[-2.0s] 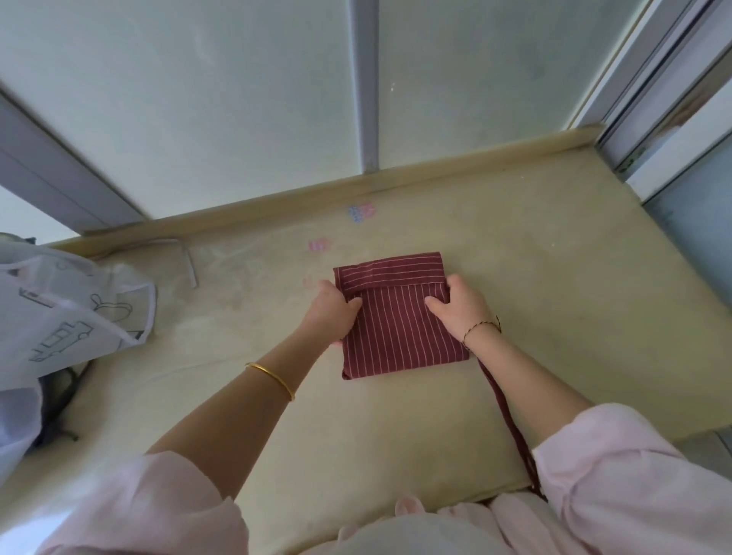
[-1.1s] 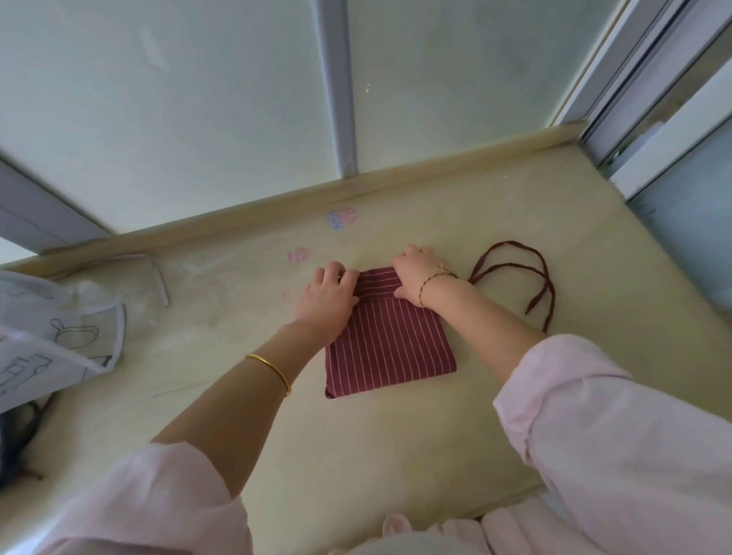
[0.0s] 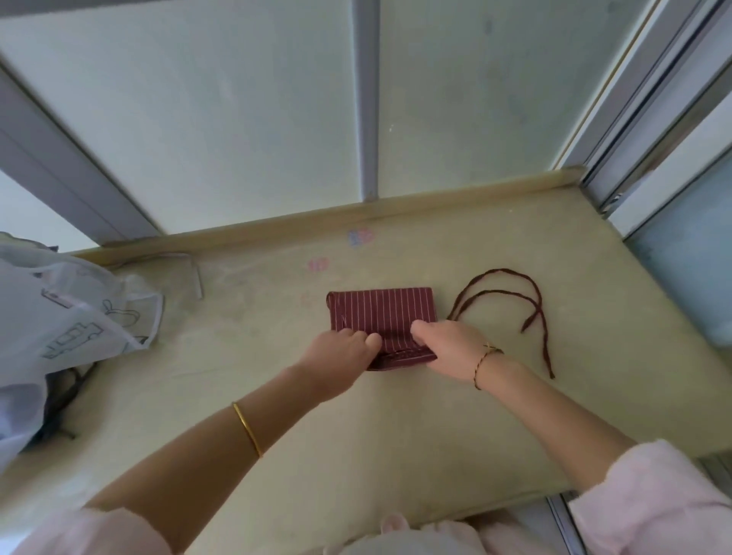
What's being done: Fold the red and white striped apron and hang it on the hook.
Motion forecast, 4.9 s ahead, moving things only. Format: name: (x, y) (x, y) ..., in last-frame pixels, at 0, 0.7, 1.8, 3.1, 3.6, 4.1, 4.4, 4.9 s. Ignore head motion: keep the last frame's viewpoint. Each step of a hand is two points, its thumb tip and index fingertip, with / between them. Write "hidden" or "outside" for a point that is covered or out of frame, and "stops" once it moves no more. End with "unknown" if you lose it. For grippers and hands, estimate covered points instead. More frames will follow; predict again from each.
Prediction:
red and white striped apron: (383, 326) (387, 362) (375, 371) (303, 337) (295, 308) (302, 288) (308, 301) (321, 331)
left hand: (363, 352)/(369, 344) (354, 348)/(340, 351) (366, 334)/(376, 336) (300, 302)/(310, 309) (272, 306)/(276, 303) (287, 292)/(285, 296) (290, 298)/(286, 293) (302, 307)/(307, 313)
right hand: (424, 352)/(422, 343) (413, 331)/(436, 333) (447, 313)/(438, 307) (336, 294)/(341, 256) (322, 276)/(325, 293) (287, 334)/(289, 351) (324, 336)/(335, 332) (295, 305)/(312, 304)

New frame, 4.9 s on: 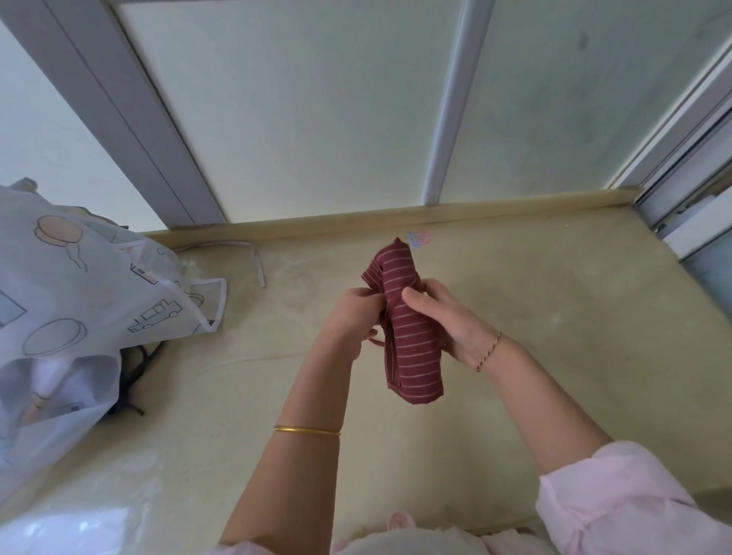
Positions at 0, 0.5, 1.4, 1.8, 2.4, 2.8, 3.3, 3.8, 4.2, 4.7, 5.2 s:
red and white striped apron: (408, 323) (421, 335) (409, 374) (410, 375) (410, 374) (411, 371) (394, 374) (390, 364) (386, 364) (391, 362) (395, 365)
left hand: (386, 298)/(395, 304) (401, 319)/(393, 344) (410, 357)/(420, 354) (421, 354)/(424, 353) (413, 338)/(424, 339) (416, 359)/(422, 350) (398, 351)/(412, 349) (395, 345)/(395, 343) (396, 345)/(402, 341) (373, 332)/(362, 352) (413, 350)/(416, 341)
right hand: (394, 294)/(396, 296) (395, 322)/(430, 300) (433, 339)/(435, 335) (413, 352)/(417, 350) (439, 337)/(431, 339) (439, 343)/(431, 342) (421, 344)/(405, 342) (406, 353)/(400, 347) (409, 349)/(416, 363) (429, 349)/(432, 366) (415, 342)/(419, 355)

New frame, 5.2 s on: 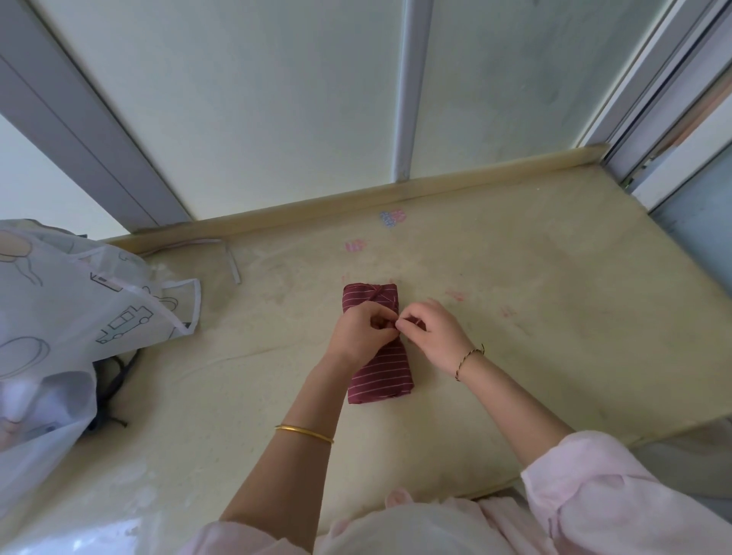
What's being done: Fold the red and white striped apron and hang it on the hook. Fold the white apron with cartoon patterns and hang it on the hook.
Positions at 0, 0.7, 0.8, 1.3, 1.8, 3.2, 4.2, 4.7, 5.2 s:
red and white striped apron: (379, 346) (378, 345) (379, 346) (383, 343) (385, 343) (315, 278) hidden outside outside
left hand: (396, 328)/(397, 319) (385, 313)/(385, 315) (387, 312)/(383, 313) (371, 328)/(375, 312) (387, 332)/(385, 325) (312, 263)/(305, 233) unknown
right hand: (397, 320)/(401, 333) (386, 330)/(396, 319) (388, 330)/(394, 321) (393, 325)/(385, 323) (396, 329)/(393, 327) (337, 254)/(331, 234) unknown

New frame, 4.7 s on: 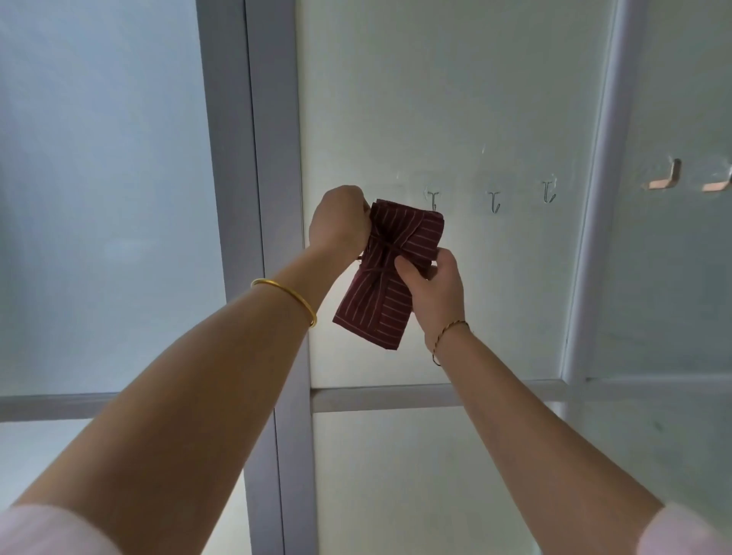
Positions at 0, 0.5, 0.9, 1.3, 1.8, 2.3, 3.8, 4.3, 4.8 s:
red and white striped apron: (389, 275) (385, 290) (373, 324) (373, 324) (373, 324) (373, 324) hidden hidden hidden
left hand: (345, 214)/(360, 227) (345, 240)/(347, 244) outside outside outside/(270, 539) outside unknown
right hand: (398, 255)/(410, 254) (393, 281)/(405, 281) outside/(341, 544) outside outside outside unknown

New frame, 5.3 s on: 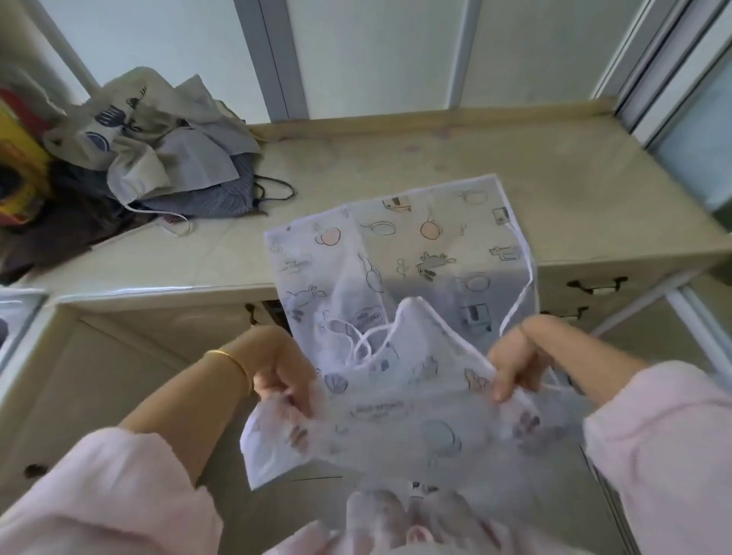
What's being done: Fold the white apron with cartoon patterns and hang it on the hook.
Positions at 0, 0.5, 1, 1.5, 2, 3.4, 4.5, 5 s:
white apron with cartoon patterns: (406, 338) (389, 336) (389, 367) (393, 362) (366, 362) (450, 203) (404, 198) (404, 188)
right hand: (500, 412)/(501, 416) (456, 351)/(467, 359) (486, 288)/(484, 303) (511, 275)/(504, 286) (438, 285)/(462, 290) (452, 178)/(468, 161) (408, 189)/(408, 175) (437, 230)/(425, 226)

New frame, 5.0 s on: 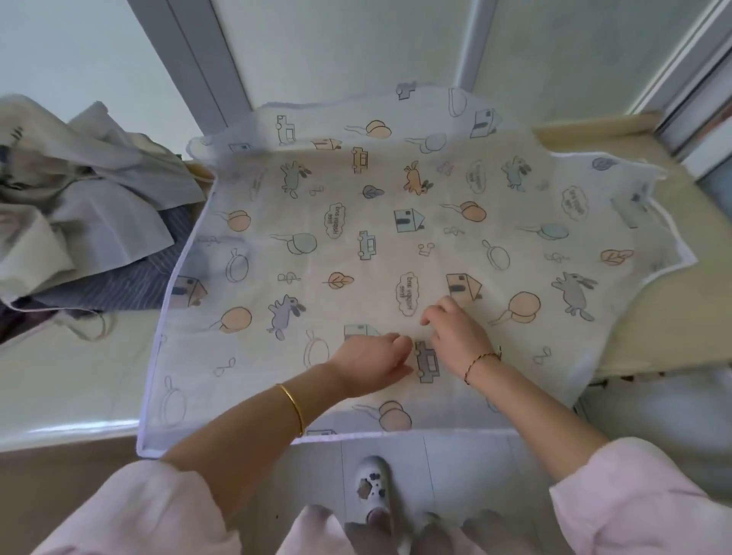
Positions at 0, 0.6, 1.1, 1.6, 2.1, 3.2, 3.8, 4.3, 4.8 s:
white apron with cartoon patterns: (395, 269) (412, 295) (439, 351) (381, 327) (355, 296) (386, 287) (403, 266) (430, 261) (462, 270)
left hand: (408, 362)/(395, 351) (389, 410)/(396, 401) (324, 498)/(331, 484) (259, 276)/(246, 252) (273, 224)/(272, 217) (425, 206)/(424, 209) (503, 207)/(498, 200) (567, 224)/(559, 205) (606, 246)/(598, 240)
right hand: (441, 329)/(424, 320) (445, 438)/(448, 370) (535, 473)/(542, 453) (501, 188)/(499, 198) (410, 187)/(404, 185) (497, 229)/(491, 207) (526, 209)/(503, 198) (623, 265)/(613, 268) (655, 262)/(630, 242)

